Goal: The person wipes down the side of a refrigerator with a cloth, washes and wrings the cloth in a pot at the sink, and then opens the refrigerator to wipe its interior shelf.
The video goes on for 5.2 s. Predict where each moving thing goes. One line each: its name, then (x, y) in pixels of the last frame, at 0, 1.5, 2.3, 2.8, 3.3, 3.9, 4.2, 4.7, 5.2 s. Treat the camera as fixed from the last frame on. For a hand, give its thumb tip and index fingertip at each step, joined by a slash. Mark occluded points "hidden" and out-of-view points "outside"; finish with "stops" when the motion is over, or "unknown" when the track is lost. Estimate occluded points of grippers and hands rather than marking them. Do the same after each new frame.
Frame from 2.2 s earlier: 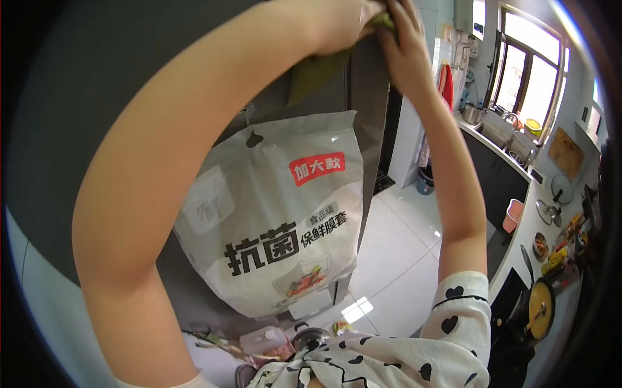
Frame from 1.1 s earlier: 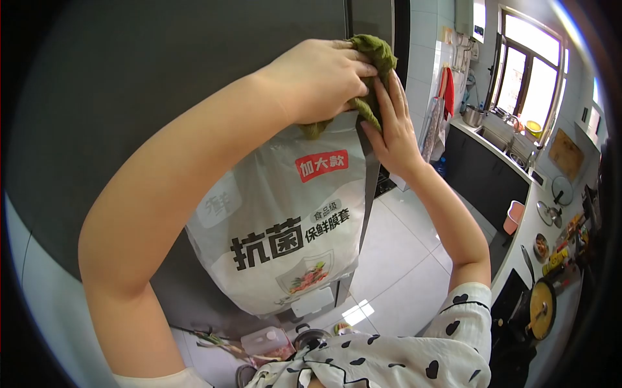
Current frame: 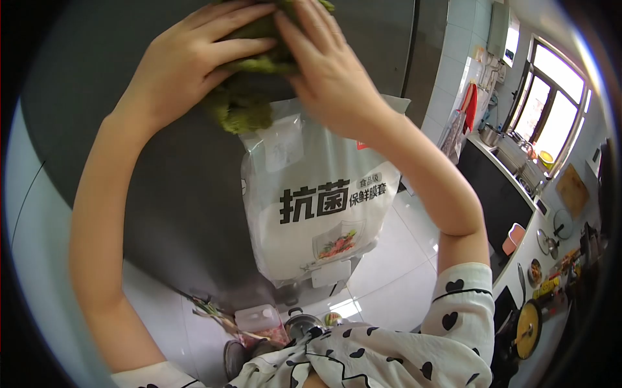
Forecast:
green cleaning cloth: (260, 58) (68, 159) (148, 73) (347, 23) (398, 51) (417, 41) (429, 39) (433, 43) (430, 38)
left hand: (226, 60)/(269, 37) (102, 177)/(80, 157) (170, 128)/(168, 86) (340, 62)/(359, 33) (374, 77)/(392, 70) (400, 57)/(418, 49) (426, 35)/(437, 24) (427, 38)/(434, 33) (418, 37)/(430, 31)
right hand: (298, 71)/(288, 14) (88, 186)/(68, 156) (185, 117)/(159, 60) (348, 65)/(369, 19) (396, 91)/(406, 60) (408, 72)/(428, 41) (436, 47)/(448, 19) (438, 52)/(446, 26) (437, 50)/(445, 21)

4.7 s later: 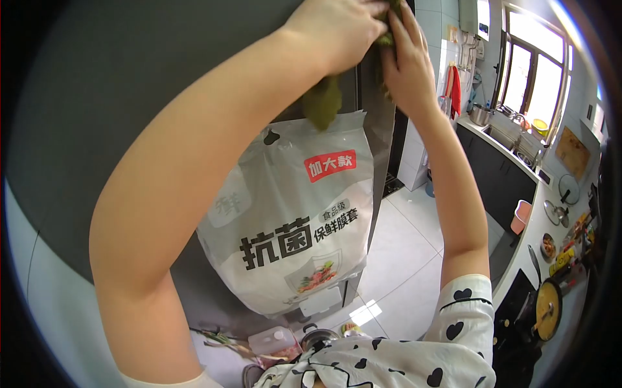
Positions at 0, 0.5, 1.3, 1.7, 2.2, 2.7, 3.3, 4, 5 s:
green cleaning cloth: (381, 37) (375, 32) (381, 63) (375, 76) (287, 46) (214, 80) (119, 211) (103, 273) (158, 310)
left hand: (371, 33)/(379, 25) (360, 35)/(374, 23) (362, 84)/(367, 80) (356, 92)/(357, 91) (320, 9)/outside (209, 82)/(225, 36) (157, 242)/(136, 224) (140, 279)/(113, 273) (175, 297)/(153, 299)
right hand: (390, 45)/(394, 12) (387, 44)/(390, 6) (381, 105)/(392, 70) (377, 113)/(384, 81) (357, 15)/outside (263, 72)/(243, 1) (152, 240)/(121, 212) (125, 290)/(103, 275) (178, 320)/(161, 307)

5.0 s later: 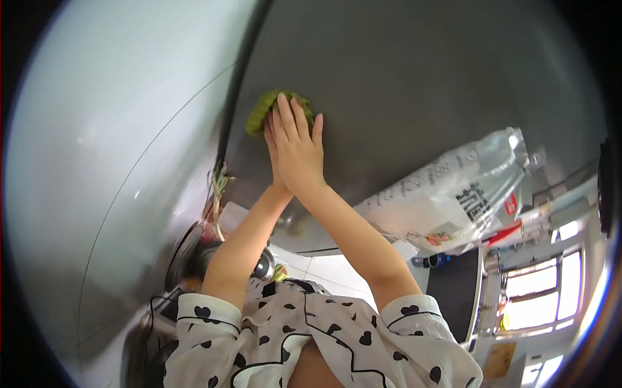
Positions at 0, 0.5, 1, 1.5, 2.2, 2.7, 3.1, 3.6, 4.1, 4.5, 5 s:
green cleaning cloth: (274, 109) (474, 98) (387, 155) (330, 174) (266, 168) (298, 160) (283, 149) (249, 175) (241, 132) (228, 160) (270, 178)
left hand: (317, 123)/(293, 98) (448, 133)/(473, 118) (360, 173)/(381, 164) (324, 201)/(331, 179) (287, 187)/(280, 168) (327, 189)/(320, 166) unknown
right hand: (279, 139)/(280, 111) (450, 130)/(486, 113) (361, 176)/(397, 159) (320, 194)/(332, 175) (268, 191)/(261, 172) (306, 185)/(308, 160) (285, 171)/(286, 151) (250, 196)/(244, 176) (249, 162)/(245, 134) (236, 180)/(229, 161) (277, 203)/(274, 179)

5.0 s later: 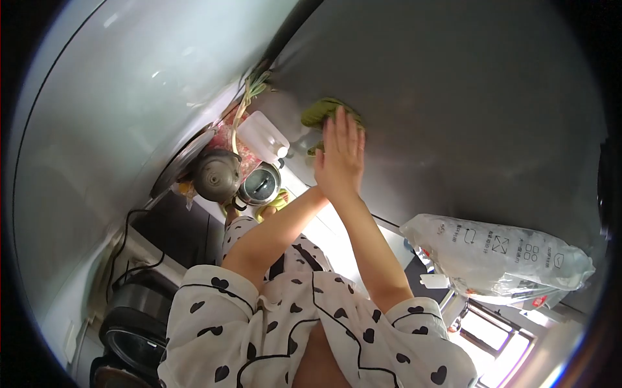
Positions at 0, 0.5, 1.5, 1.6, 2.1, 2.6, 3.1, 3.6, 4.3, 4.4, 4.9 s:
green cleaning cloth: (328, 114) (363, 142) (385, 164) (379, 170) (373, 172) (373, 174) (370, 174) (375, 168) (362, 167) (368, 172) (394, 199)
right hand: (323, 151)/(333, 119) (352, 161)/(373, 145) (370, 188)/(400, 178) (366, 194)/(392, 183) (357, 202)/(382, 186) (362, 203)/(383, 185) (363, 204)/(383, 186) (359, 190)/(384, 179) (349, 189)/(364, 181) (355, 192)/(370, 186) (413, 213)/(433, 222)

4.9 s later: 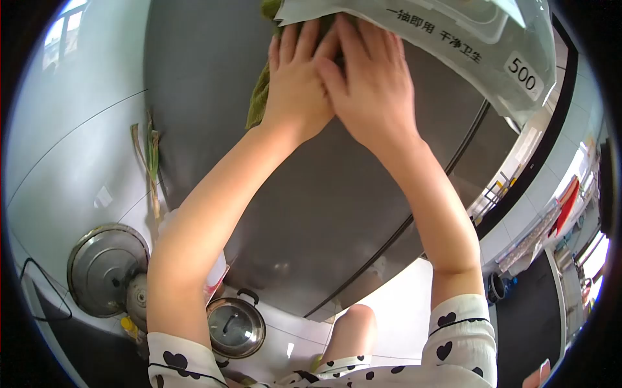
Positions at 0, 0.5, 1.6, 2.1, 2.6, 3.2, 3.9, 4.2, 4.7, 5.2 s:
green cleaning cloth: (267, 63) (360, 129) (399, 164) (476, 108) (471, 136) (482, 139) (380, 240) (414, 139) (359, 211) (331, 177)
left hand: (346, 68)/(343, 20) (355, 177)/(375, 146) (383, 205)/(410, 184) (465, 147)/(489, 126) (454, 176)/(477, 156) (462, 172)/(488, 156) (363, 255)/(381, 247) (400, 177)/(425, 156) (346, 234)/(366, 223) (335, 209)/(348, 186)
right hand: (326, 61)/(347, 21) (365, 189)/(385, 148) (400, 224)/(415, 184) (476, 153)/(500, 123) (469, 183)/(487, 151) (477, 181)/(497, 154) (377, 268)/(393, 247) (412, 184)/(437, 149) (367, 246)/(377, 225) (353, 214)/(356, 186)

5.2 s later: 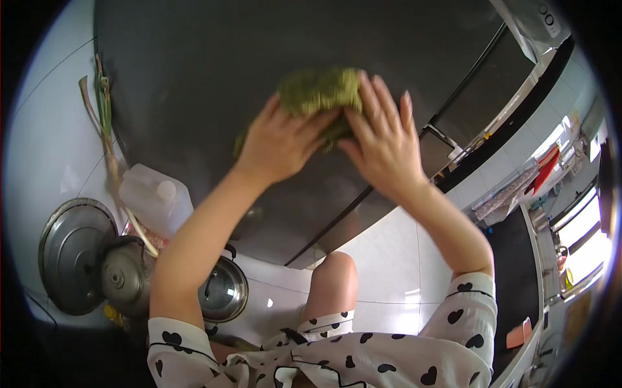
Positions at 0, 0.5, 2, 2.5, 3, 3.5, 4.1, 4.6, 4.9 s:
green cleaning cloth: (316, 97) (282, 162) (206, 55) (280, 207) (340, 153) (331, 203) (398, 141) (368, 207) (344, 229)
left hand: (321, 136)/(337, 107) (296, 191)/(300, 167) (252, 92)/(230, 54) (287, 227)/(293, 211) (331, 186)/(348, 165) (320, 222)/(332, 212) (384, 174)/(401, 155) (351, 223)/(363, 215) (332, 242)/(341, 234)
right hand: (344, 142)/(347, 107) (315, 194)/(313, 170) (260, 80)/(239, 51) (310, 229)/(302, 213) (355, 189)/(361, 164) (335, 227)/(341, 209) (389, 180)/(413, 153) (357, 229)/(378, 208) (336, 250)/(351, 234)

